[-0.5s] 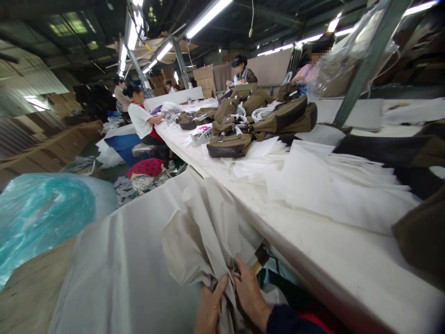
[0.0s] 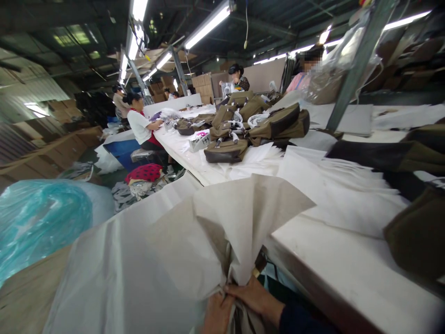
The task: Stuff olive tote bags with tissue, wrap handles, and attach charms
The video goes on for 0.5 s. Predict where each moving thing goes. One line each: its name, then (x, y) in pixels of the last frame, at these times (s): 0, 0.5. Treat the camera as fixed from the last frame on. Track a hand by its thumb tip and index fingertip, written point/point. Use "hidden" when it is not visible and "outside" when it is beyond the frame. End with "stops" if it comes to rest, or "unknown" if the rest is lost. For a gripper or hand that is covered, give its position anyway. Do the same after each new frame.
large sheet of grey-white tissue paper: (229, 249) (282, 224)
right hand: (226, 287)/(225, 274) (265, 242)/(263, 235)

